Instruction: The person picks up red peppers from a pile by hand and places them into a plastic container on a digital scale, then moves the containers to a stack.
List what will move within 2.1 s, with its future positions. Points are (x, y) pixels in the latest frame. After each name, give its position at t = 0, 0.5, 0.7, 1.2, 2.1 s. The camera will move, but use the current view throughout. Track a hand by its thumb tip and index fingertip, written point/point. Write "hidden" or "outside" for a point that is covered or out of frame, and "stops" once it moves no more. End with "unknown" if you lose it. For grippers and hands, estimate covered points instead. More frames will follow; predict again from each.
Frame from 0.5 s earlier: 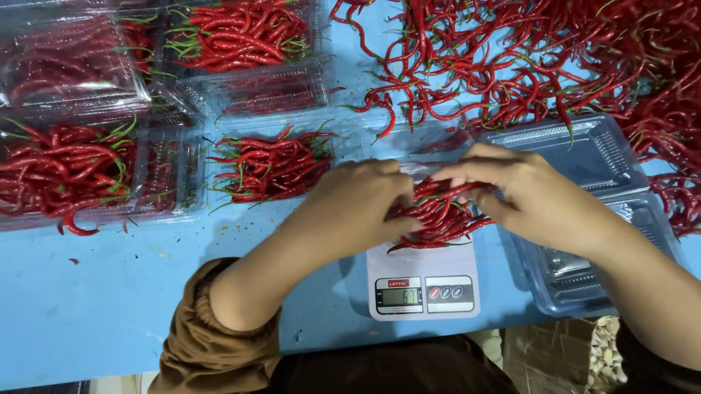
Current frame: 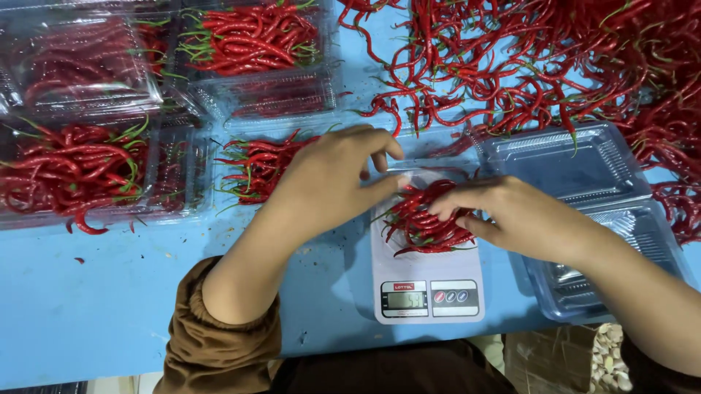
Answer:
left hand: (404, 182)/(397, 163) (368, 154)/(370, 134) (361, 152)/(362, 129) stops
right hand: (458, 222)/(428, 213) (410, 133)/(418, 118) (402, 126)/(399, 103) (409, 94)/(401, 82) (407, 101)/(401, 82)

